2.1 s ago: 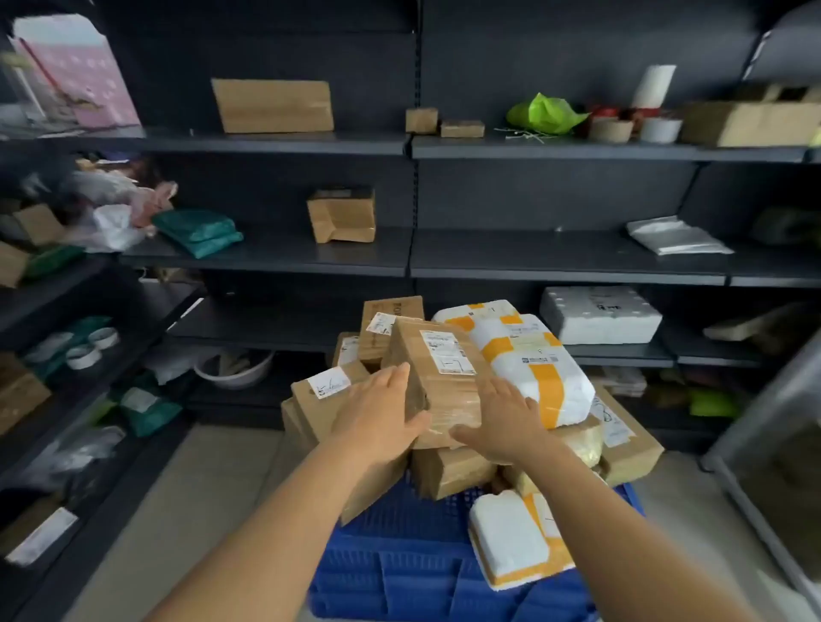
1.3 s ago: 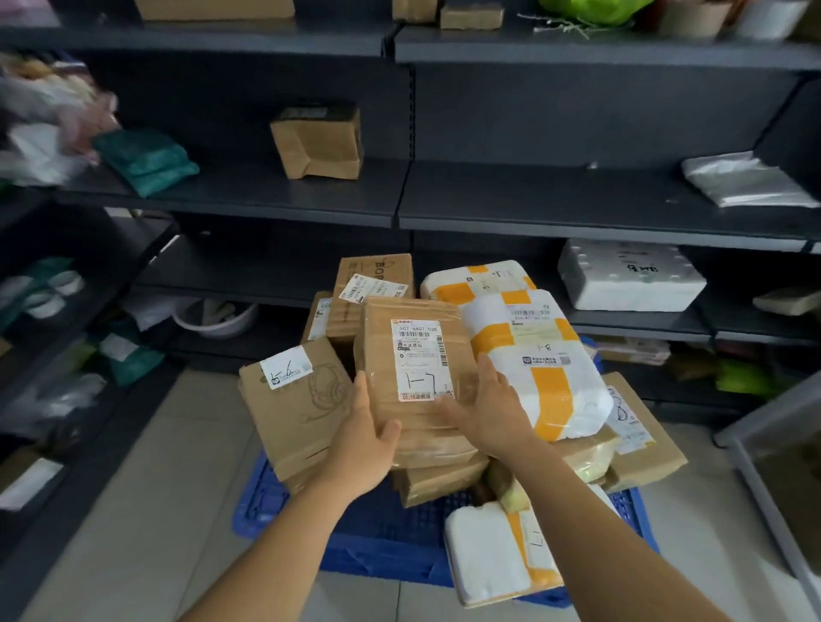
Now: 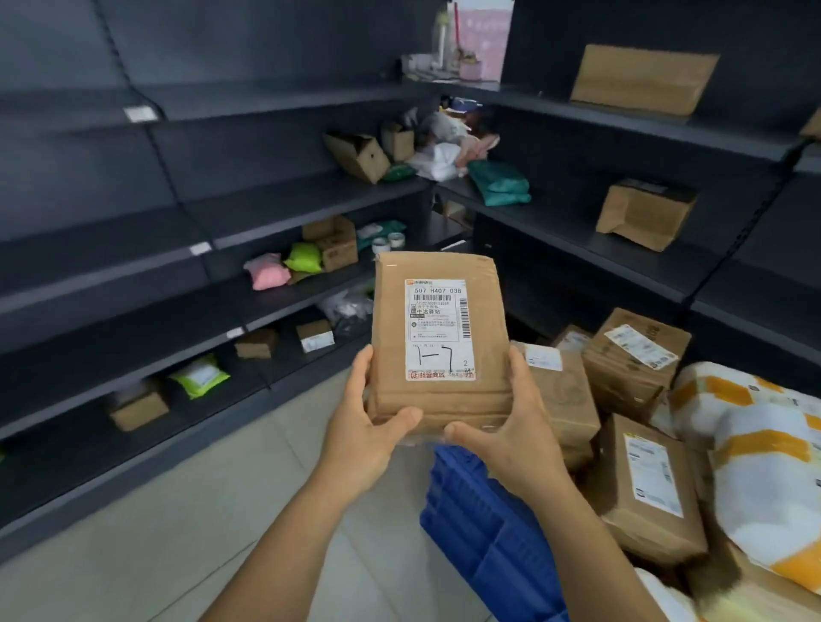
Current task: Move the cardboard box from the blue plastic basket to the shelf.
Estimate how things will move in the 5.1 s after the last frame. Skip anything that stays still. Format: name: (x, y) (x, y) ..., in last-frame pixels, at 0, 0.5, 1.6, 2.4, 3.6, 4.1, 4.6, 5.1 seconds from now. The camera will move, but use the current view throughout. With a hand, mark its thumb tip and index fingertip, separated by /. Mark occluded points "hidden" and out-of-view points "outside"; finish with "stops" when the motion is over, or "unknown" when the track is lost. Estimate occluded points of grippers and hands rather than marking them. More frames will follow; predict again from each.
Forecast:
taped cardboard box marked 1-7: (439, 340) outside outside outside outside outside hidden hidden
left hand: (417, 410)/(373, 341) outside outside outside outside outside outside (81, 414)/(110, 349)
right hand: (441, 429)/(510, 339) outside/(103, 369) outside outside outside outside outside (111, 432)/(170, 375)

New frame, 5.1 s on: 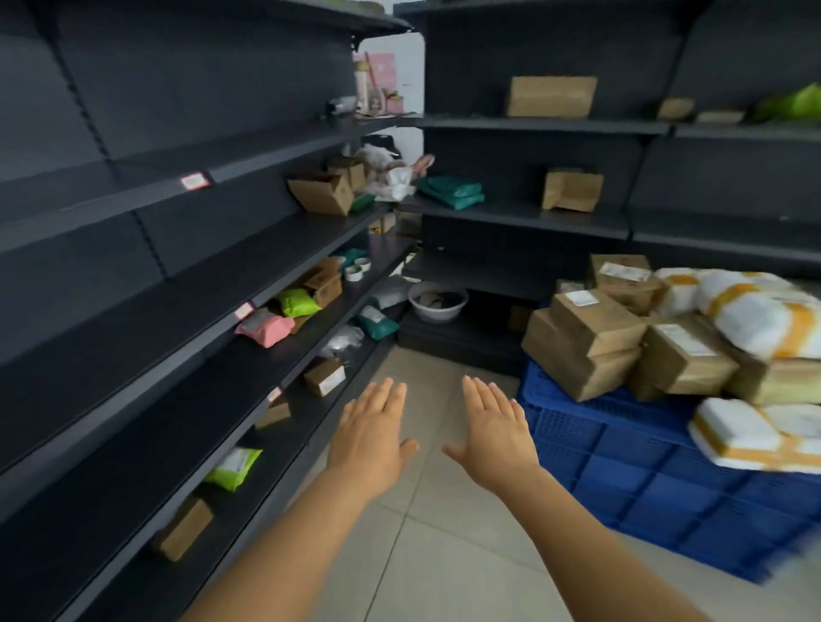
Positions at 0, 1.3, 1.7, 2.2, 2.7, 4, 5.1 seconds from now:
cardboard box with headset drawing: (595, 321) (595, 321) (585, 320) (593, 313) (572, 294) (61, 385) hidden
left hand: (418, 427)/(402, 368) (612, 316)/(594, 290) (594, 333)/(562, 320) (606, 332)/(581, 313) (580, 321)/(550, 290) (94, 542)/outside unknown
right hand: (442, 432)/(470, 364) (630, 321)/(661, 298) (611, 331)/(623, 312) (611, 326)/(624, 307) (589, 314)/(604, 283) (196, 437)/(184, 292) unknown

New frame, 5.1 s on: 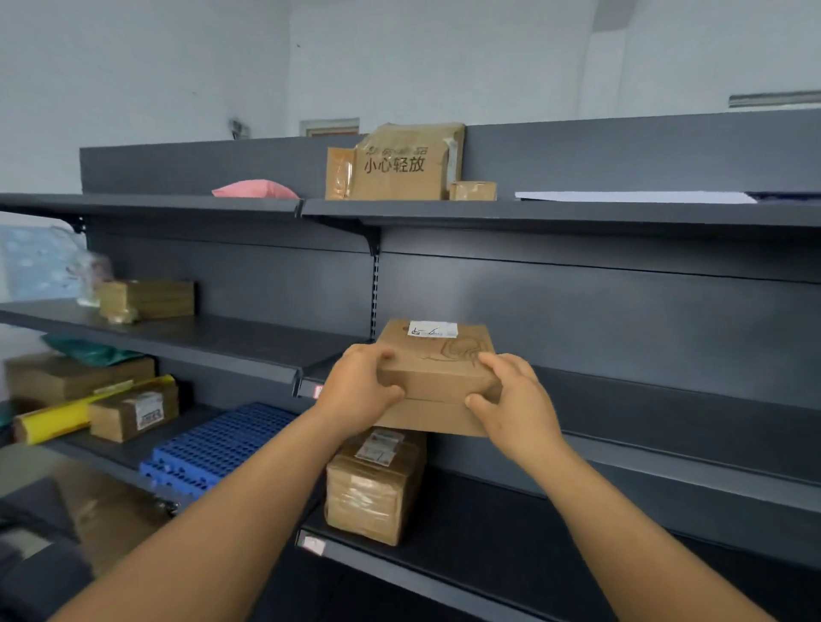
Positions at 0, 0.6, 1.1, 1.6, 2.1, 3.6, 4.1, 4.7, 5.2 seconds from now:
cardboard box with headset drawing: (434, 375) (390, 355) (396, 350) (388, 348) stops
left hand: (401, 388)/(393, 345) (356, 351)/(361, 330) (377, 349)/(379, 313) (469, 395)/(475, 347) outside/(747, 519) unknown
right hand: (470, 391)/(477, 350) (400, 354)/(412, 335) (393, 354)/(418, 322) (471, 413)/(510, 367) outside unknown

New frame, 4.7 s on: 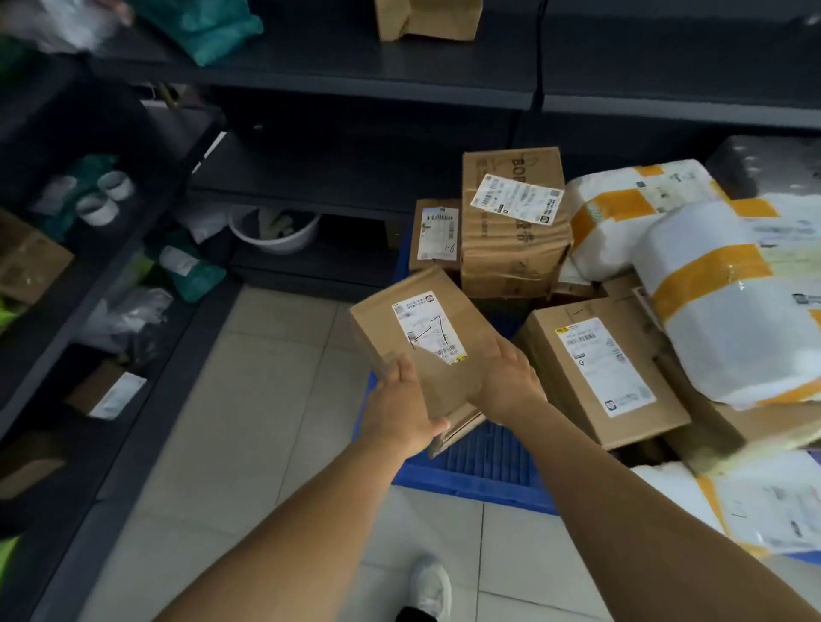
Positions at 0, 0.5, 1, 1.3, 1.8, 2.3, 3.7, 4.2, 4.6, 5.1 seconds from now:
cardboard box with torn label: (427, 353) (409, 366) (359, 370) (234, 403) outside hidden hidden hidden hidden hidden
left hand: (450, 416)/(400, 346) (408, 421)/(346, 364) (343, 449)/(276, 386) (210, 521)/(105, 454) unknown
right hand: (469, 387)/(490, 330) (433, 420)/(474, 349) (382, 445)/(422, 350) (260, 510)/(308, 375) outside unknown

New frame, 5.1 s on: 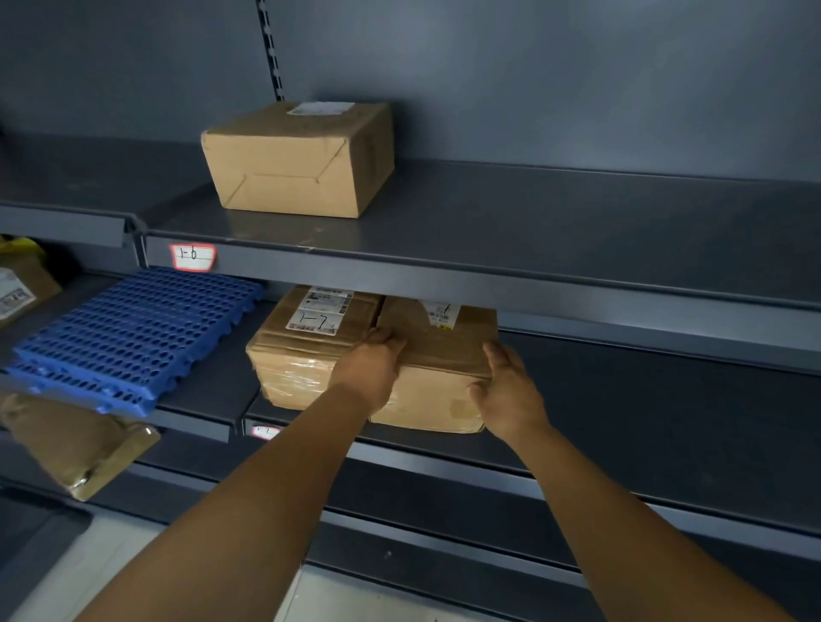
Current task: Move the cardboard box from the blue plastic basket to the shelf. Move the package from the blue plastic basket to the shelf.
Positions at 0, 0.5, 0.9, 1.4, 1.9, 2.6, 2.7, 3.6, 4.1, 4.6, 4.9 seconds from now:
left hand: (393, 360)/(404, 332) (464, 464)/(477, 390) outside/(740, 607) unknown
right hand: (474, 378)/(487, 336) (504, 494)/(546, 408) outside unknown

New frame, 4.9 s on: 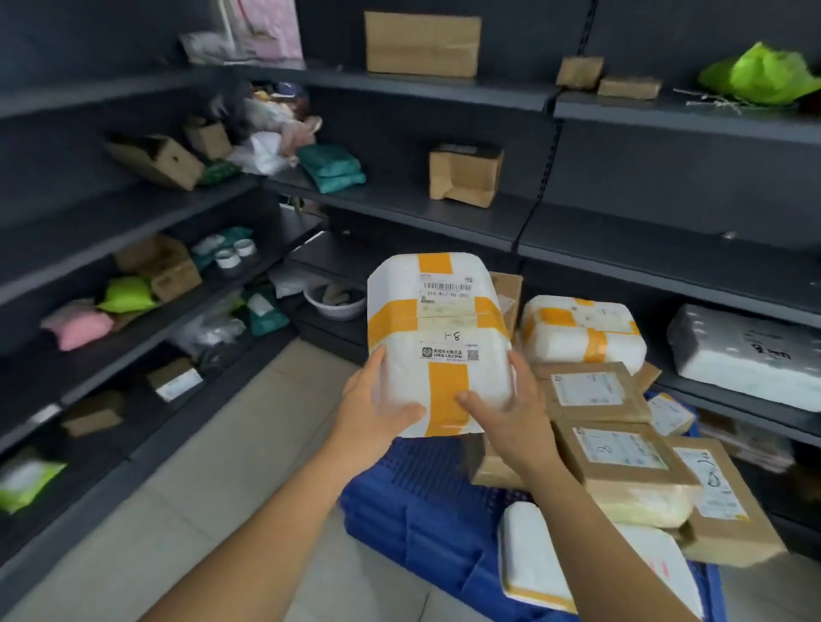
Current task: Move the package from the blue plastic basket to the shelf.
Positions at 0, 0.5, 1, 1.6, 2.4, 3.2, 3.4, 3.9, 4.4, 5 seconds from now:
white foam package with orange tape: (439, 344) (53, 460) outside outside outside outside outside outside outside hidden
left hand: (428, 407)/(388, 340) (8, 570)/outside outside outside unknown
right hand: (454, 390)/(505, 349) (43, 540)/(157, 423) outside outside outside outside outside outside outside outside

